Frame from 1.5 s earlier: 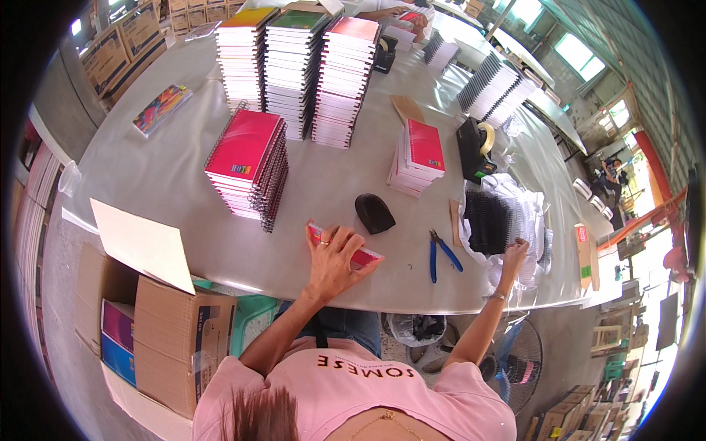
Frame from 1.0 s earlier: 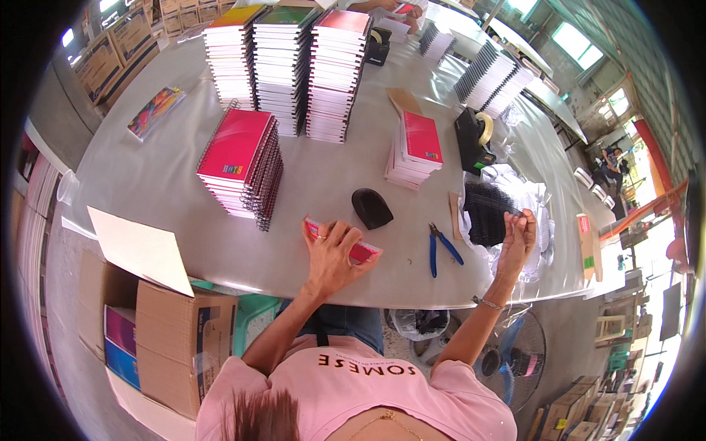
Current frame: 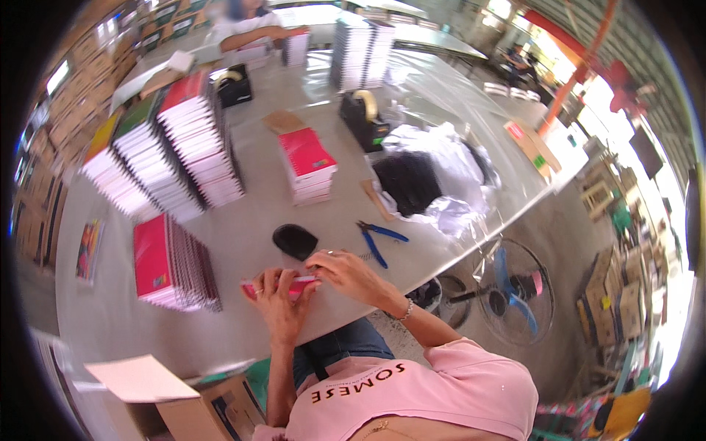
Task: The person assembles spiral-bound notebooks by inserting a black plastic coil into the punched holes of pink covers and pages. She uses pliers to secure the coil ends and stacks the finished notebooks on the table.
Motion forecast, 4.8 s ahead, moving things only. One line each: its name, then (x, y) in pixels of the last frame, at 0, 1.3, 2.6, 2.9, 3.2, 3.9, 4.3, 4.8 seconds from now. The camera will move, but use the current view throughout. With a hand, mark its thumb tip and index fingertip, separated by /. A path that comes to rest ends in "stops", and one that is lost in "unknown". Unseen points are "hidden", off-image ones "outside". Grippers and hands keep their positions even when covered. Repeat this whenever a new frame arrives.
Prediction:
black spiral coil: (331, 262) (343, 266) (341, 272) (344, 274) (347, 274) (348, 273) (347, 273) (341, 273)
left hand: (317, 286)/(297, 277) (312, 286)/(294, 276) (316, 288)/(300, 278) (311, 286)/(296, 277) (309, 285)/(295, 276) (307, 284)/(296, 273) (303, 283)/(296, 271) (294, 284)/(292, 263)
right hand: (317, 272)/(313, 264) (320, 280)/(314, 272) (327, 281)/(318, 271) (326, 284)/(313, 273) (325, 284)/(312, 272) (319, 280)/(319, 274) (315, 277)/(317, 271) (313, 278)/(311, 266)

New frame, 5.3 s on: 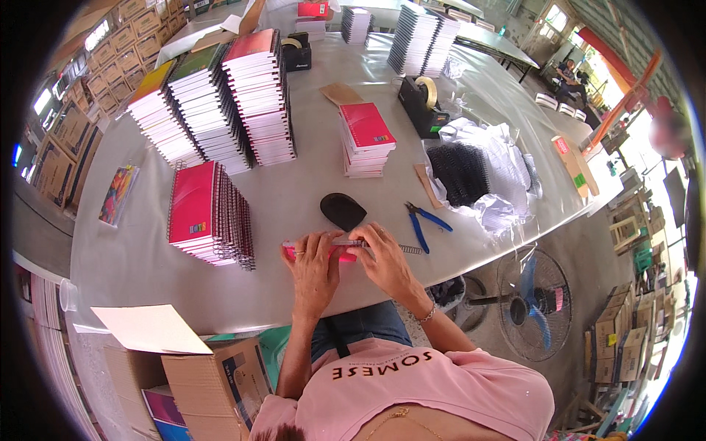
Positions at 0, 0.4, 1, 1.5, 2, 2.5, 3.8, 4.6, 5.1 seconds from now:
black spiral coil: (385, 246) (380, 241) (380, 245) (380, 244) (381, 245) (382, 244) (377, 263) (378, 264) (364, 262)
black rounded pad: (342, 211) (342, 211) (342, 211) (342, 211) (342, 211) (342, 211) (345, 210) (356, 233) (357, 238)
left hand: (333, 254)/(338, 234) (334, 254)/(338, 235) (334, 256)/(338, 237) (335, 254)/(339, 238) (333, 256)/(339, 238) (335, 254)/(339, 239) (335, 258)/(303, 229) (336, 260)/(291, 216) (335, 258)/(291, 214)
right hand: (352, 249)/(353, 237) (351, 249)/(352, 237) (355, 250)/(352, 237) (356, 249)/(355, 239) (354, 251)/(353, 240) (356, 249)/(353, 237) (363, 237)/(351, 216) (369, 242)/(357, 230) (359, 250)/(360, 240)

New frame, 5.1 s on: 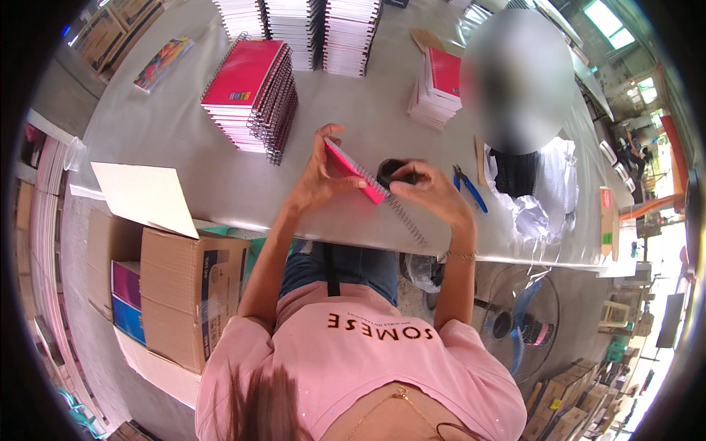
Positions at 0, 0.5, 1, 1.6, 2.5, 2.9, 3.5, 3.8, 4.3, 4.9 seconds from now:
pink notebook: (354, 172) (356, 176) (358, 178) (368, 167) (369, 165) (370, 165) (369, 162) (284, 44) (221, 55) (245, 76)
black spiral coil: (393, 203) (384, 197) (375, 185) (380, 160) (370, 152) (369, 150) (369, 147) (276, 10) (245, 45) (270, 75)
black rounded pad: (397, 175) (387, 175) (379, 162) (419, 143) (423, 149) stops
blue-handled pliers: (464, 186) (464, 186) (464, 186) (464, 186) (375, 188) (348, 188) (382, 204) (469, 186) stops
left hand: (366, 187)/(339, 127) (365, 192)/(344, 132) (364, 193)/(348, 135) (362, 165)/(344, 139) (346, 164)/(343, 154) (336, 169)/(342, 157) (344, 164)/(347, 150) (236, 52)/(243, 47) (253, 8)/(278, 14) (277, 42)/(277, 43)
right hand: (394, 188)/(398, 180) (387, 193)/(390, 179) (376, 184)/(387, 173) (420, 151)/(436, 137) (370, 204)/(386, 174) (346, 206)/(358, 175) (387, 190)/(377, 184) (458, 183)/(467, 172) stops

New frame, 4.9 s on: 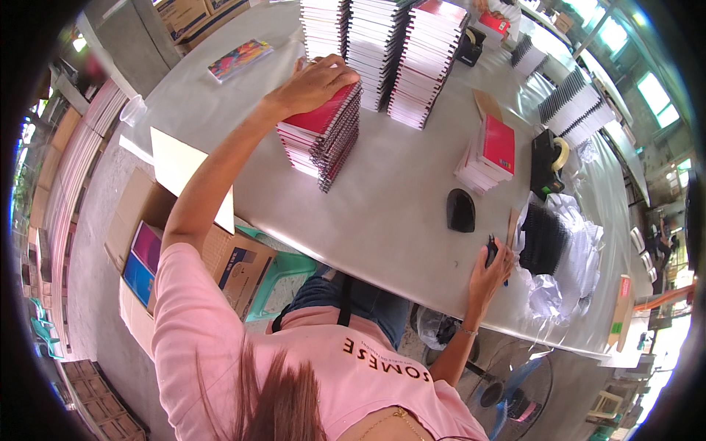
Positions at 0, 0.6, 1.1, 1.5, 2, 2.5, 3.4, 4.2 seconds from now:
left hand: (352, 77)/(351, 77) (352, 80)/(353, 78) (345, 78)/(347, 74) (355, 69)/(340, 79) (354, 77)/(335, 82) (366, 56)/(359, 60) outside outside

